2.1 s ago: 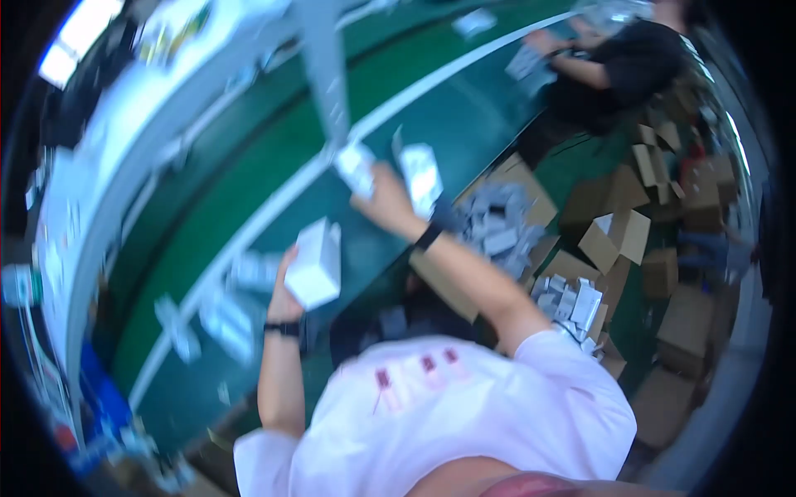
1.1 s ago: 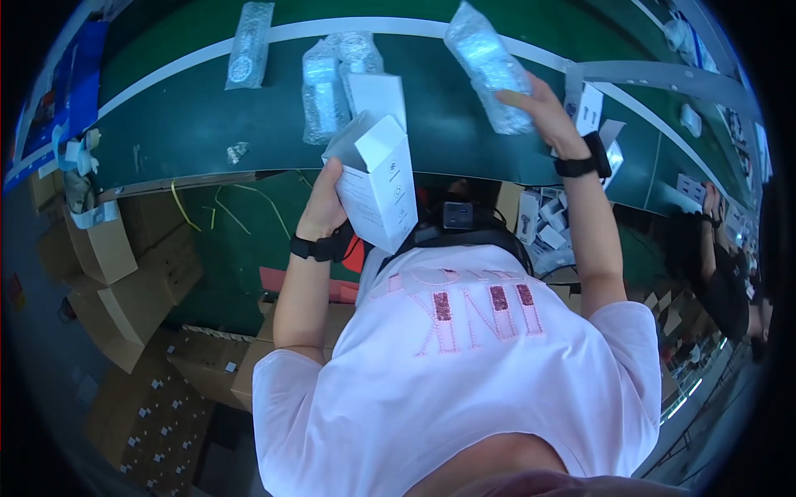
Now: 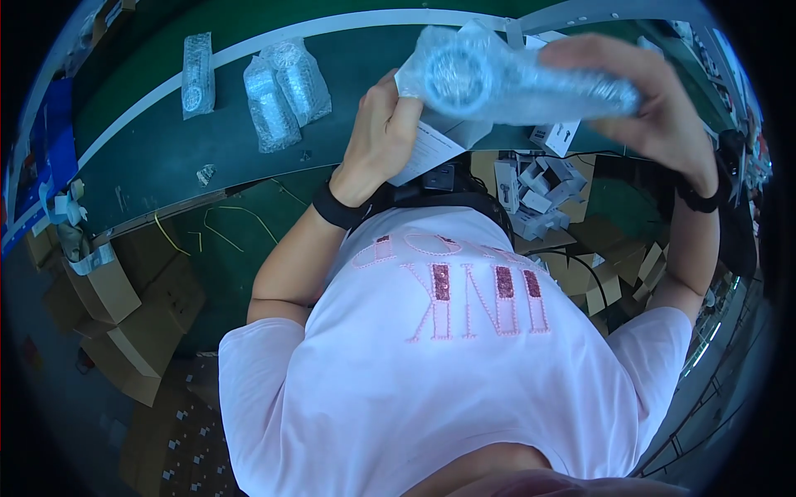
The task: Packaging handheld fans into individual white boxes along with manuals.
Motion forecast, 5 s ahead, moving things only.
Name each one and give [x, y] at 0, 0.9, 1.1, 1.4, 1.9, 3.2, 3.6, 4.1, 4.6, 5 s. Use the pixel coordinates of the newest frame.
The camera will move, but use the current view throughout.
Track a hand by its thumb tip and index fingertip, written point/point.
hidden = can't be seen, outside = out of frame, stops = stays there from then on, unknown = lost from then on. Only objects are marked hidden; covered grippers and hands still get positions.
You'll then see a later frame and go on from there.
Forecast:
white fan box: [435, 143] [501, 138] [475, 119] [363, 100] [424, 129] [458, 143] [527, 153] [604, 103] [619, 96] [619, 96]
white fan box: [541, 69] [541, 69] [541, 69] [541, 69] [541, 69] [541, 69] [541, 69] [526, 73] [406, 120] [391, 120]
bubble-wrapped handheld fan: [510, 84] [494, 146] [464, 134] [338, 97] hidden hidden hidden hidden hidden hidden
small clear accessory bag: [471, 64] [471, 64] [471, 64] [466, 68] [444, 66] hidden hidden hidden hidden hidden
small clear accessory bag: hidden hidden hidden hidden hidden hidden hidden hidden [432, 71] [403, 59]
left hand: [419, 87]/[413, 96] [465, 135]/[452, 78] [431, 147]/[415, 94] [285, 96]/[315, 85] [388, 69]/[433, 74] [450, 159]/[431, 88] [495, 159]/[487, 96] [533, 76]/[493, 41] [395, 102]/[386, 87] [352, 89]/[302, 65]
right hand: [597, 119]/[560, 63] [498, 170]/[476, 130] [464, 153]/[456, 130] [464, 55]/[480, 40] [466, 71]/[454, 32] [487, 125]/[465, 99] [511, 166]/[514, 117] [612, 116]/[613, 121] [457, 58]/[452, 42] [414, 62]/[413, 60]

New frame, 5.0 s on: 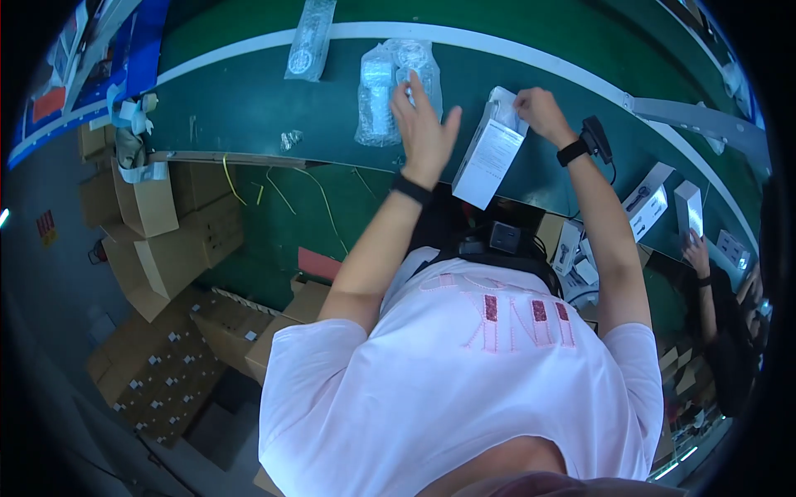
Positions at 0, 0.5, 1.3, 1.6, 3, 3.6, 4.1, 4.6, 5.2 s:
white fan box: [490, 159] [490, 159] [490, 159] [490, 159] [491, 167] [496, 127] [496, 127] [465, 128] [516, 225]
bubble-wrapped handheld fan: [418, 72] [439, 95] [561, 160] [591, 183] [548, 82] [530, 103] [494, 130] [461, 104] hidden
small clear accessory bag: [512, 104] [547, 100] [547, 100] [547, 100] [547, 100] [547, 100] [547, 100] [539, 88] [536, 161]
left hand: [456, 115]/[417, 76] [433, 113]/[420, 82] [534, 202]/[534, 125] [528, 200]/[550, 131] [490, 115]/[475, 123] [479, 96]/[482, 116] [471, 118]/[475, 107] [450, 92]/[455, 91] [510, 129]/[541, 147]
right hand: [517, 106]/[516, 103] [548, 89]/[557, 50] [565, 188]/[576, 123] [586, 220]/[627, 102] [594, 52]/[584, 44] [537, 72]/[530, 54] [501, 138]/[489, 125] [527, 95]/[547, 88] [545, 152]/[552, 140]

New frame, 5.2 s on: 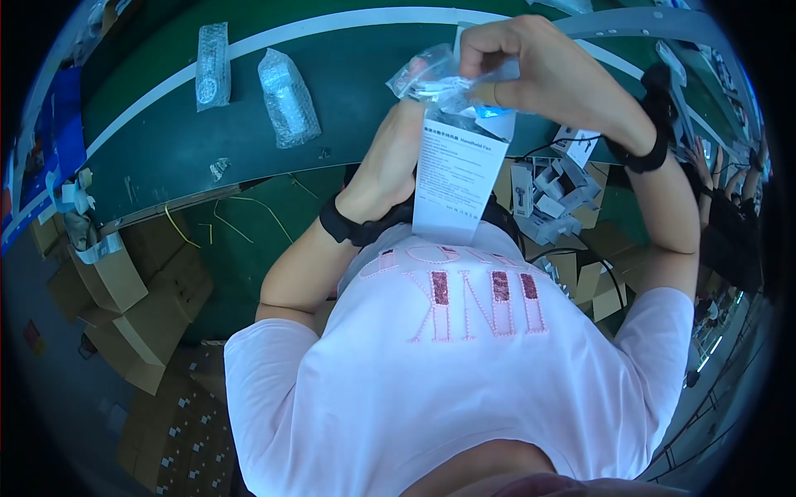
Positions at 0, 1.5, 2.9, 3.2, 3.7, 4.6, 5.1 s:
white fan box: [458, 174] [495, 186] [542, 145] [618, 127] [659, 122] stops
white fan box: [576, 143] [576, 143] [576, 143] [576, 143] [576, 143] [576, 143] [550, 120]
bubble-wrapped handheld fan: hidden hidden outside outside [516, 36] [587, 172] [586, 217]
small clear accessory bag: [445, 87] [517, 175] hidden hidden hidden hidden hidden
left hand: [423, 75]/[465, 87] [479, 208]/[479, 125] [503, 98]/[494, 34] outside [485, 87]/[472, 32] [556, 140]/[541, 112] [578, 103]/[568, 90]
right hand: [468, 88]/[472, 74] [551, 150]/[524, 74] [583, 132]/[580, 110] [638, 139]/[630, 139] [599, 67]/[624, 33] [616, 162]/[600, 137] [595, 197]/[593, 181]

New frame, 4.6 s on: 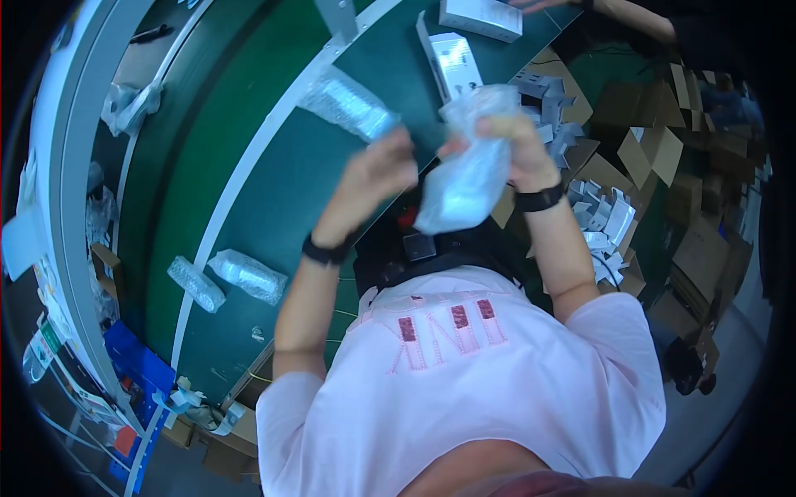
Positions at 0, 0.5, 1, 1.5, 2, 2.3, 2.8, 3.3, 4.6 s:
white fan box: [455, 68] [425, 123] [316, 228] [308, 286] [327, 317] [354, 318] [327, 324] [275, 327] [338, 318]
bubble-wrapped handheld fan: [470, 162] [546, 163] [428, 181] [412, 137] [305, 227] [322, 260] [353, 306] [264, 310] hidden
small clear accessory bag: hidden hidden hidden [286, 203] [293, 203] [293, 203] [293, 203] [314, 159] hidden
left hand: [413, 166]/[399, 133] [410, 92]/[403, 79] [293, 200]/[327, 191] [286, 234]/[333, 226] [282, 285]/[306, 277] [303, 289]/[304, 250] [304, 314]/[283, 282] [256, 332]/[246, 303] [339, 298]/[317, 261]
right hand: [484, 125]/[455, 107] [537, 136]/[524, 117] [388, 172]/[386, 166] [355, 113]/[351, 101] [168, 309]/[177, 255] [241, 339]/[229, 324] [341, 307]/[323, 305] [299, 155]/[305, 147] [342, 303]/[301, 261]

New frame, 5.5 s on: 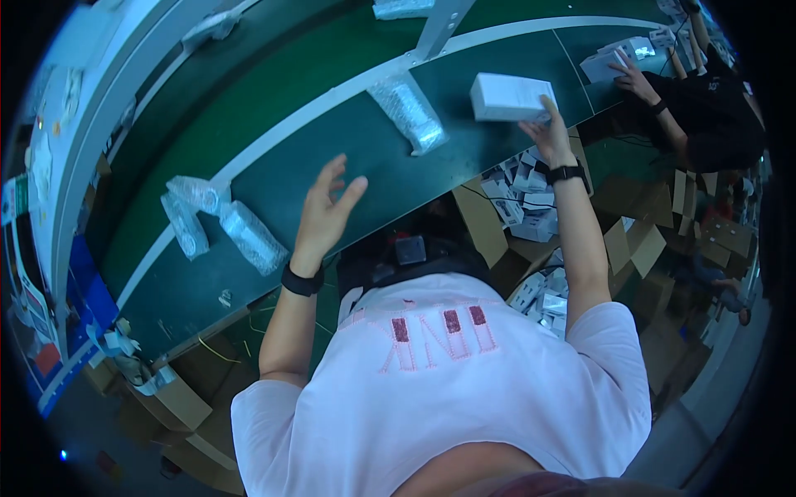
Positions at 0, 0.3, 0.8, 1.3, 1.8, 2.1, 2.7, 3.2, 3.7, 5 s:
white fan box: [512, 98] [546, 73] stops
white fan box: hidden hidden hidden hidden hidden hidden [540, 179] [499, 194] [508, 195] [465, 100]
pair of white fan boxes: hidden hidden hidden hidden hidden hidden [527, 188] [527, 188] [531, 192] [527, 105]
bubble-wrapped handheld fan: [403, 7] [403, 7] [369, 9] [361, 99] [326, 144] [316, 138] [306, 138] stops
left hand: [369, 184]/[349, 159] [402, 121]/[378, 96] [377, 17]/outside [335, 77]/[353, 78] [277, 144]/[294, 127] [275, 125]/[287, 120] [494, 207]/[485, 192] [498, 179]/[495, 186] [503, 183]/[502, 187] [479, 71]/[468, 71]
right hand: [542, 101]/[537, 105] [516, 133]/[525, 135] [474, 181]/[485, 163] [414, 126]/[421, 88] [391, 153]/[387, 106] [401, 154]/[410, 97] [564, 221]/[577, 218] [523, 183]/[526, 172] [531, 176]/[526, 174] [510, 87]/[527, 81]

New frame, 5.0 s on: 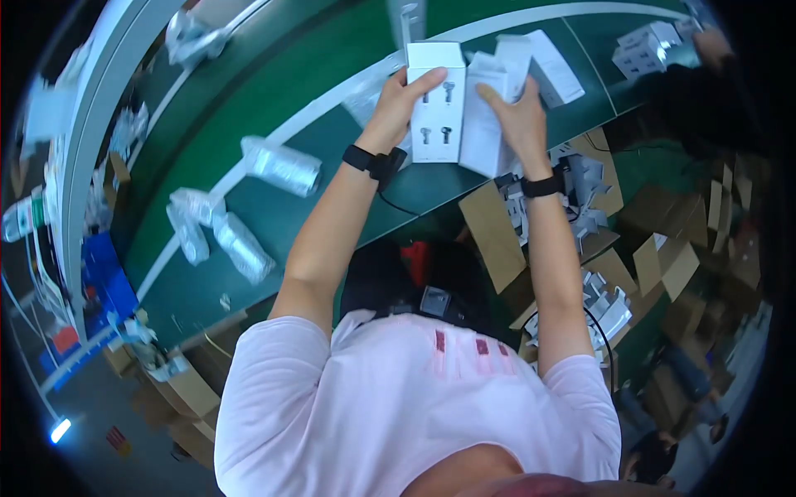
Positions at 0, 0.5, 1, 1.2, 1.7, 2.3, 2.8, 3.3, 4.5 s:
white fan box: [435, 109] [360, 210] [304, 268] [274, 277] [284, 275] [283, 261] [332, 279] [339, 283] [282, 295]
pair of white fan boxes: [495, 112] [421, 121] [355, 136] stops
bubble-wrapped handheld fan: [282, 166] [282, 166] [282, 166] [282, 166] [295, 137] [315, 210] [221, 223] [182, 278] [222, 285]
small clear accessory bag: hidden hidden [315, 204] [278, 212] [279, 204] [280, 195] stops
left hand: [434, 76]/[433, 75] [322, 181]/[350, 184] [281, 232]/[324, 232] [268, 249]/[303, 245] [254, 239]/[278, 228] [238, 272]/[268, 200] [260, 241]/[293, 205] [265, 247]/[308, 214] [219, 295]/[226, 248]
right hand: [482, 90]/[513, 81] [413, 110]/[434, 63] [314, 139]/[319, 114] [299, 176]/[309, 133] [318, 136]/[321, 107] [342, 123]/[374, 39] [246, 69]/[243, 28] [177, 148]/[137, 133] [227, 255]/[230, 233]

